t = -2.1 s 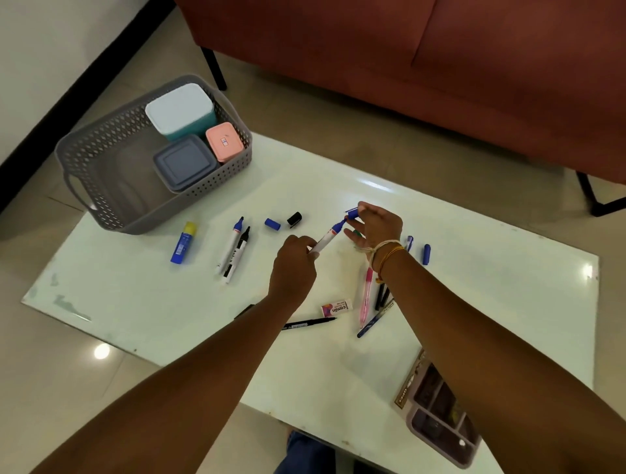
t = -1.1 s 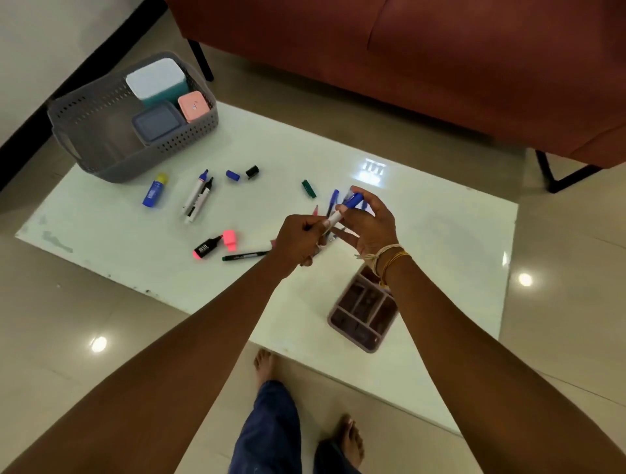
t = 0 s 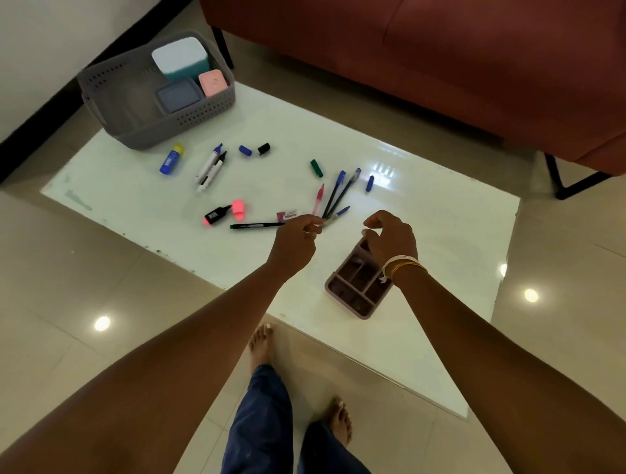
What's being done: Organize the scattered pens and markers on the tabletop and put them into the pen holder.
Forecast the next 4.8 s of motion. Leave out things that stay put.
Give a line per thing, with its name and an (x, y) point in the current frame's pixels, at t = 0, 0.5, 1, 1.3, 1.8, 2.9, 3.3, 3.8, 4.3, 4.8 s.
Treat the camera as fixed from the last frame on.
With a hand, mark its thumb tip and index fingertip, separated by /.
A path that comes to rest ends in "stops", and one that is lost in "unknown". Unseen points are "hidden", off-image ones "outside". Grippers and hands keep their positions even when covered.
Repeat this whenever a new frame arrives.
white marker with blue cap: (209, 163) (209, 163) (209, 163) (216, 155) (214, 143) (338, 216) (382, 251) (357, 265) (340, 282) (340, 282)
blue marker cap: (245, 150) (245, 150) (245, 150) (237, 152) (236, 137) (363, 198) (407, 231) (371, 247) hidden hidden
black and white marker: (212, 171) (212, 171) (212, 171) (212, 171) (212, 171) (212, 171) (212, 171) (212, 171) (212, 171) (228, 161)
left hand: (302, 234)/(317, 222) (230, 189)/(241, 183) (205, 159)/(201, 160) (210, 161)/(203, 168) (205, 149)/(204, 152) (320, 238)/(317, 234) (330, 282)/(333, 268) (329, 284)/(330, 277) (290, 251)/(297, 252) (215, 172)/(225, 168)
right hand: (366, 229)/(365, 225) (266, 186)/(268, 179) (240, 154)/(239, 141) (237, 152)/(237, 147) (241, 133)/(235, 132) (353, 200)/(361, 188) (396, 237)/(403, 221) (361, 256)/(361, 237) (301, 234)/(302, 228) (267, 166)/(253, 140)

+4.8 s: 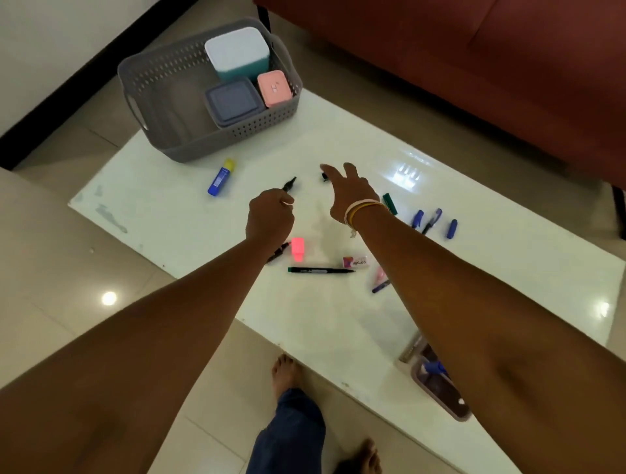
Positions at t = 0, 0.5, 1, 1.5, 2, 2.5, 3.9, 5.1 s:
black and white marker: (288, 187) (294, 196) (304, 189) (319, 207) (366, 234) (463, 344) hidden (457, 410)
black marker cap: (325, 176) (325, 182) (343, 163) (357, 187) (387, 227) (519, 345) hidden hidden
pink and white eraser: (354, 262) (354, 262) (354, 262) (354, 262) (354, 262) (354, 262) (350, 263) (491, 350)
brown divided pen holder: (435, 379) (435, 379) (435, 379) (435, 379) (435, 379) (435, 379) (435, 379) (454, 360)
left hand: (279, 207)/(289, 201) (273, 206)/(274, 199) (283, 195)/(286, 186) (301, 214)/(307, 204) (364, 238)/(374, 251) (458, 335)/(450, 342) (314, 278)/(318, 278) (440, 341)/(435, 332)
right hand: (339, 202)/(323, 168) (323, 186)/(324, 182) (344, 167)/(332, 165) (358, 188)/(351, 184) (405, 228)/(399, 222) (506, 349)/(510, 331) (370, 280)/(360, 266) (501, 361)/(494, 342)

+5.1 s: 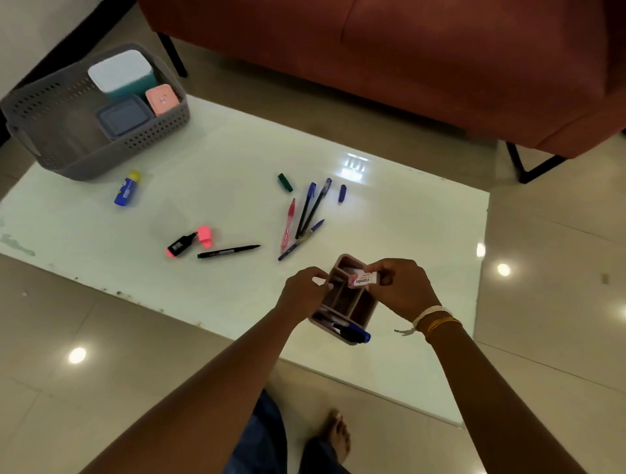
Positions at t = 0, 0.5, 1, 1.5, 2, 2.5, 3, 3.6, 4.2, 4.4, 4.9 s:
pink and white eraser: (363, 279) (361, 303) (350, 311) (350, 311) (350, 311) (350, 311) (350, 311) (350, 311) hidden hidden hidden
blue and yellow glue stick: (127, 189) (127, 189) (127, 189) (127, 189) (127, 189) (127, 180) (191, 181) (325, 279) (360, 316) hidden hidden
brown divided pen holder: (346, 299) (350, 307) (356, 301) (356, 301) (356, 301) (356, 301) (356, 301) (356, 301) (353, 310) (355, 312) (344, 315)
left hand: (328, 285)/(328, 280) (318, 309)/(318, 307) (318, 299)/(314, 305) (230, 267)/(229, 272) (145, 231)/(148, 232) (129, 190)/(119, 185) (193, 186)/(191, 183) (308, 303)/(300, 289) (333, 336)/(326, 312) (335, 336)/(327, 314) (275, 300)/(273, 289)
right hand: (370, 286)/(364, 272) (368, 305)/(364, 293) (370, 302)/(362, 290) (255, 251)/(248, 247) (175, 220)/(186, 207) (195, 192)/(215, 189) (194, 175)/(195, 171) (326, 272)/(333, 266) (366, 314)/(356, 306) (362, 318)/(348, 312) (299, 286)/(293, 275)

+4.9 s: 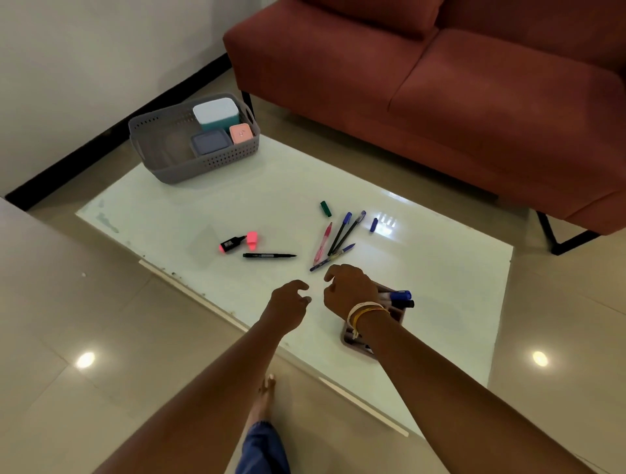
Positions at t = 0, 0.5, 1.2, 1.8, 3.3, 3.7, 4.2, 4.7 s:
black and pink highlighter: (232, 243) (231, 243) (251, 217) (270, 194) (363, 302) hidden hidden hidden
pink highlighter cap: (252, 239) (252, 239) (266, 196) (267, 175) (365, 298) hidden hidden hidden
thin black marker pen: (269, 255) (269, 255) (269, 255) (269, 255) (269, 255) (269, 255) (279, 255) (286, 228)
left hand: (304, 295)/(303, 287) (222, 247)/(221, 244) (248, 215)/(243, 213) (267, 195)/(265, 193) (325, 327)/(328, 318) (312, 297)/(312, 286) (268, 254)/(271, 247) (276, 229)/(273, 228)
right hand: (327, 284)/(323, 276) (252, 240)/(260, 229) (262, 193)/(269, 192) (272, 174)/(272, 173) (360, 305)/(369, 296) (341, 264)/(350, 265) (315, 240)/(320, 237) (322, 205)/(329, 206)

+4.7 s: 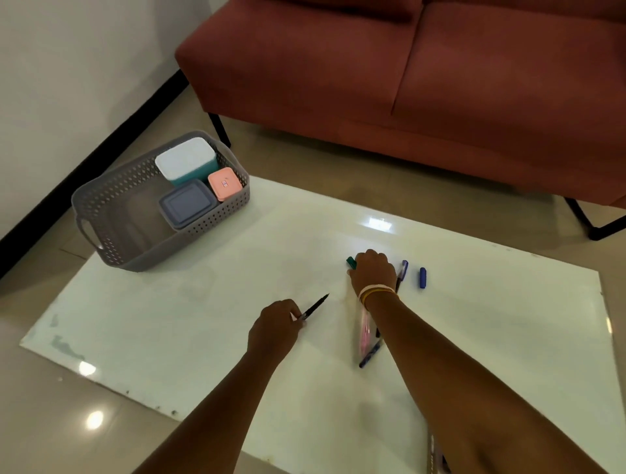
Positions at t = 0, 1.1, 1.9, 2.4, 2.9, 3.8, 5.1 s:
thin black marker pen: (313, 308) (337, 281) (355, 311) (465, 395) (552, 429) hidden (510, 425)
green pen cap: (351, 262) (371, 259) (369, 303) (503, 372) (596, 427) hidden hidden
blue ballpoint pen: (371, 354) (371, 354) (371, 354) (371, 354) (371, 354) (399, 342) (432, 341)
blue pen cap: (423, 278) (423, 278) (423, 278) (423, 278) (423, 278) (423, 278) (452, 307)
brown divided pen holder: (437, 457) (437, 457) (437, 457) (437, 457) (480, 448) (478, 454) (478, 454)
left hand: (303, 320)/(299, 320) (322, 293)/(328, 286) (356, 321)/(357, 323) (435, 434)/(426, 415) outside/(453, 450) (376, 364)/(376, 356) (417, 372)/(402, 372)
right hand: (352, 265)/(360, 261) (372, 253)/(376, 248) (379, 292)/(378, 294) (493, 382)/(500, 362) (584, 435)/(590, 418) (440, 312)/(442, 305) (454, 313)/(451, 299)

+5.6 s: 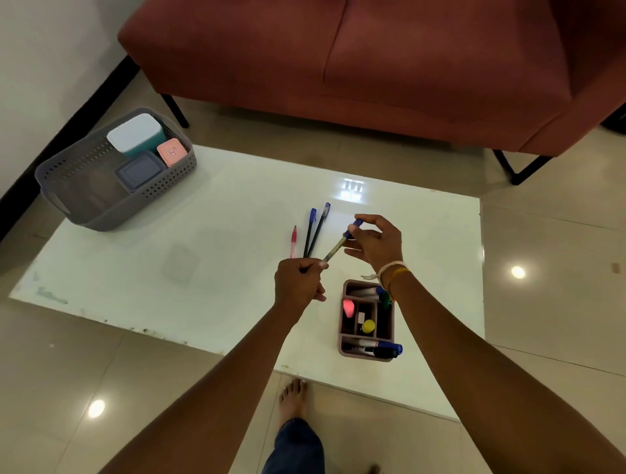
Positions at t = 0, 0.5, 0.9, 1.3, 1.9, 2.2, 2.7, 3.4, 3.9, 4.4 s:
blue ballpoint pen: (335, 247) (398, 281) (402, 305) (387, 300) stops
blue pen cap: (353, 228) (413, 255) (407, 297) hidden hidden hidden hidden hidden hidden hidden
pink pen: (292, 241) (292, 241) (292, 241) (292, 241) (292, 241) (291, 247) (292, 225) (357, 266) (410, 283) (417, 294)
pair of dark pens with blue caps: (315, 230) (315, 230) (315, 230) (315, 230) (315, 230) (314, 226) (312, 240) (366, 268) (417, 288) (423, 298)
left hand: (322, 266)/(323, 266) (350, 303)/(352, 306) (345, 333)/(342, 324) (325, 314)/(326, 308) (285, 258)/(281, 256) (295, 248)/(284, 248) (298, 240)/(301, 239) (356, 302)/(354, 273) (360, 317)/(358, 289) (352, 340)/(341, 313)
right hand: (352, 230)/(355, 221) (403, 273)/(415, 247) (401, 307)/(401, 296) (393, 268)/(387, 263) (313, 232)/(329, 229) (305, 226)/(322, 227) (306, 234)/(311, 241) (351, 272)/(355, 270) (408, 277)/(414, 290) (413, 294)/(422, 299)

